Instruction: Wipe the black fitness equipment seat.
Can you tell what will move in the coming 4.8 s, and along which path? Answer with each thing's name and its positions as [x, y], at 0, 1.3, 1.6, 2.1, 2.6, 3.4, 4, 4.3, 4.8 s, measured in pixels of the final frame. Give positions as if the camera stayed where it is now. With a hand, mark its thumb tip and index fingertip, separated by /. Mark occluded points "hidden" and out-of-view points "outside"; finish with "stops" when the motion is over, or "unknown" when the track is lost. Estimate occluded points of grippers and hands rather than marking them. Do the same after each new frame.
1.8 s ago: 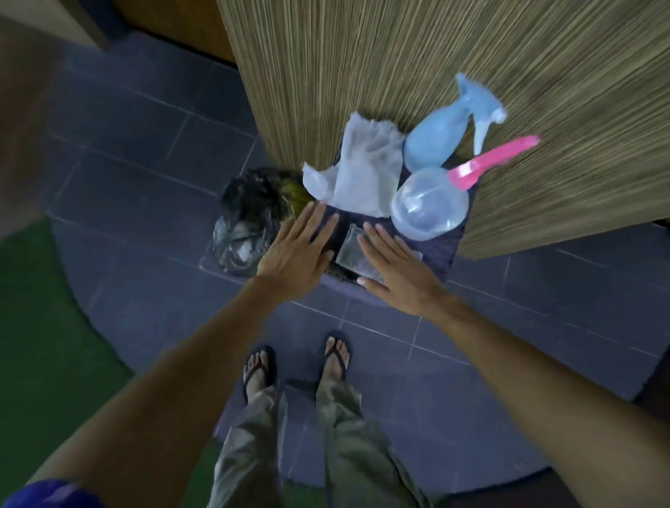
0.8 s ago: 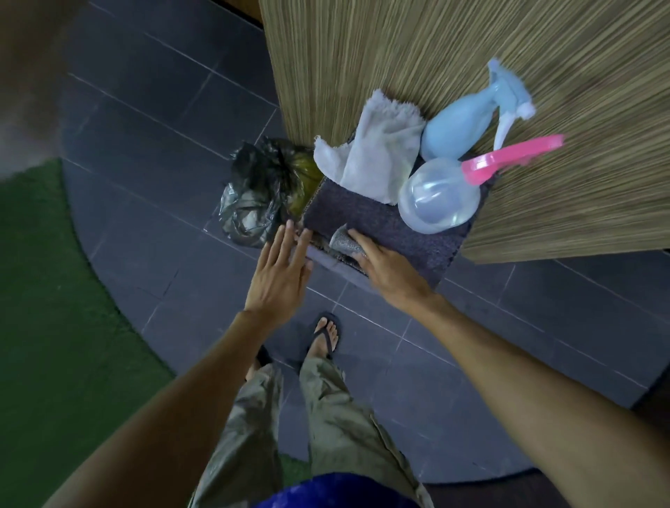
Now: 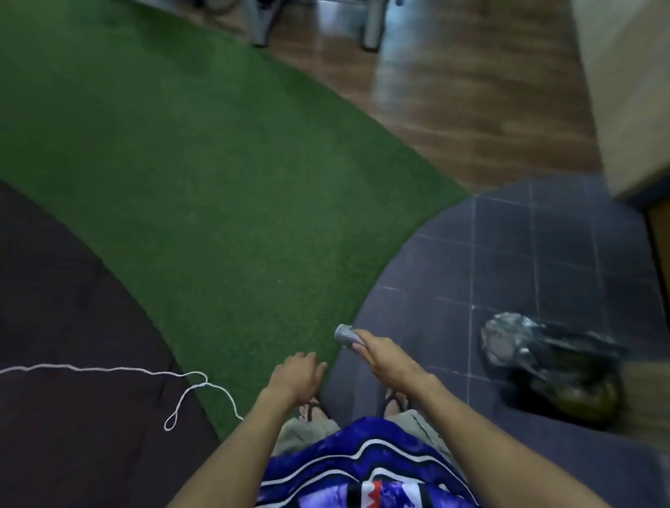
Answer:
small folded gray rag: [349, 337] outside outside outside outside outside outside outside outside
left hand: [323, 363]/[311, 367] outside outside outside outside outside outside outside outside
right hand: [354, 345]/[349, 336] outside outside outside outside outside outside outside outside

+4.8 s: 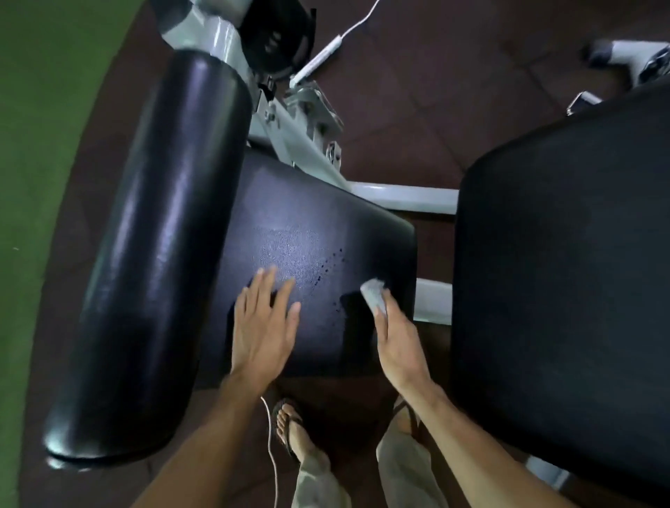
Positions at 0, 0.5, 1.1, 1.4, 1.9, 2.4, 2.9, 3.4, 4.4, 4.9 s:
small folded gray rag: [375, 300] [333, 284] [338, 284] [405, 268] [406, 283] [360, 330] [343, 341] [316, 322] [317, 209] [319, 314]
left hand: [293, 305]/[286, 286] [282, 281]/[270, 253] [287, 281]/[270, 251] [288, 282]/[272, 251] [288, 282]/[272, 252] [286, 278]/[272, 250] [287, 278]/[273, 251] [287, 279]/[274, 252] [338, 231]/[329, 199] [340, 344]/[334, 308]
right hand: [375, 309]/[379, 287] [320, 297]/[320, 267] [325, 296]/[329, 268] [394, 267]/[412, 253] [391, 286]/[412, 271] [353, 343]/[354, 315] [340, 361]/[337, 331] [312, 333]/[319, 303] [358, 318]/[370, 293] [359, 320]/[370, 293]

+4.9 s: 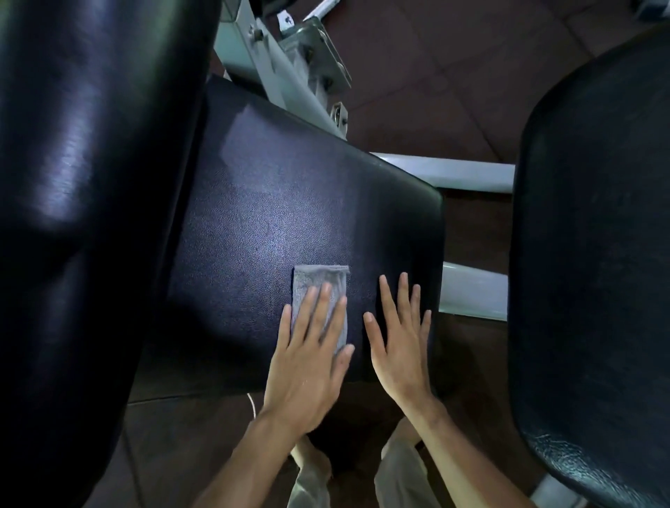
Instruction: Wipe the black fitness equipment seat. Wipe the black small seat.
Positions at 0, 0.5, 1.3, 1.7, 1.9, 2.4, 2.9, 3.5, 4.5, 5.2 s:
small folded gray rag: [319, 304] [326, 311] [357, 290] [355, 304] [385, 409] outside hidden hidden outside outside
left hand: [347, 343]/[339, 297] [279, 265]/[271, 228] [284, 267]/[273, 228] [295, 285]/[282, 252] [345, 423]/[334, 376] outside unknown
right hand: [371, 312]/[386, 278] [311, 315]/[333, 280] [326, 309]/[355, 263] [357, 328]/[368, 291] [388, 445]/[391, 397] outside unknown

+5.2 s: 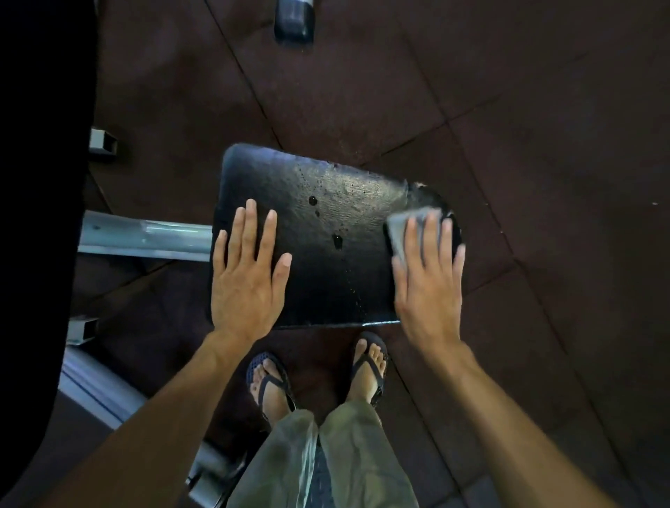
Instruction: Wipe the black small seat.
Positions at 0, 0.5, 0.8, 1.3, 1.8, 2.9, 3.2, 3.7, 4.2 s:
small folded gray rag: [417, 246] [401, 248] [330, 251] [357, 271] [266, 259] [384, 260] [419, 229] [426, 234] [379, 258]
left hand: [283, 254]/[267, 214] [275, 254]/[264, 214] [276, 253]/[266, 215] [381, 281]/[355, 239] [296, 273]/[262, 227] [300, 265]/[282, 224] stops
right hand: [403, 258]/[420, 222] [387, 267]/[394, 227] [321, 278]/[326, 234] [410, 243]/[422, 211] [407, 245]/[422, 210] [348, 266]/[381, 234] [385, 233]/[413, 197] [392, 241]/[434, 203] [357, 273]/[388, 234]

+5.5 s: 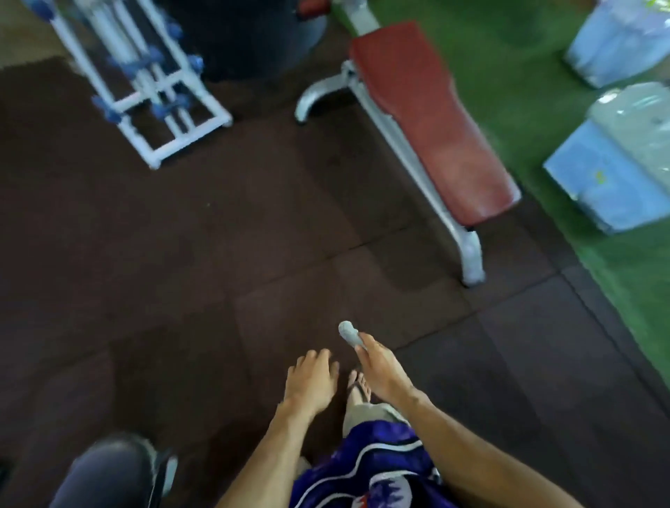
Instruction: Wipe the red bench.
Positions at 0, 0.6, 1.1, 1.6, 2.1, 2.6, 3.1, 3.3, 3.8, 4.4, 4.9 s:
small folded gray rag: [352, 336] [446, 216] [473, 172] [494, 182] [497, 200] [483, 188] [483, 194] [490, 159] [491, 157] [459, 157] [459, 143]
left hand: [338, 363]/[331, 356] [416, 208]/[411, 209] [446, 140]/[445, 139] [456, 148]/[463, 140] [456, 148]/[464, 138] [455, 148]/[463, 138] [455, 147]/[463, 138] [456, 146]/[464, 138] [455, 146]/[463, 139] [459, 162]/[469, 152] [461, 147]/[466, 139]
right hand: [358, 347]/[357, 337] [446, 219]/[442, 219] [470, 175]/[473, 172] [487, 181]/[500, 185] [487, 192]/[503, 202] [469, 187]/[484, 186] [472, 189]/[486, 193] [481, 153]/[494, 158] [485, 150]/[496, 158] [474, 168]/[490, 169] [474, 167]/[490, 168]

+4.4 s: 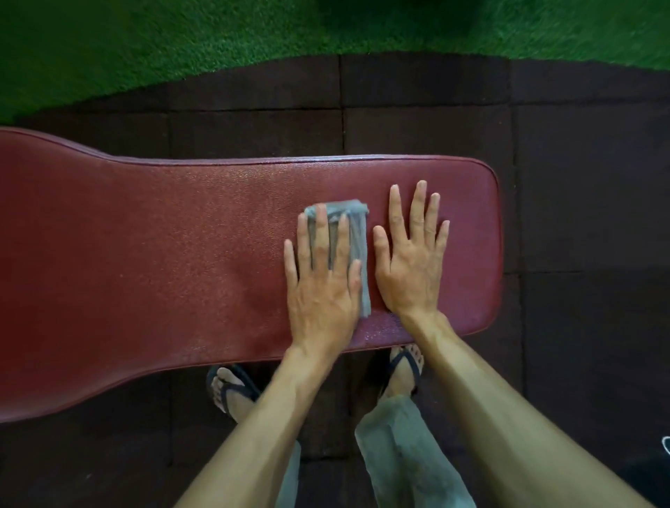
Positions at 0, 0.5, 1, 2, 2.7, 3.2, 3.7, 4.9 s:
small folded gray rag: [339, 255] [292, 222] [290, 214] [207, 229] [67, 279] outside outside outside
left hand: [351, 263]/[334, 220] [306, 226]/[284, 194] [310, 214]/[296, 170] [226, 231]/[204, 185] [89, 279]/[56, 237] [21, 270]/outside outside outside
right hand: [381, 228]/[401, 189] [380, 228]/[400, 190] [380, 228]/[400, 190] [308, 255]/[327, 214] [216, 268]/[238, 221] [180, 262]/[209, 221] [100, 267]/[118, 218] [31, 280]/[67, 230]

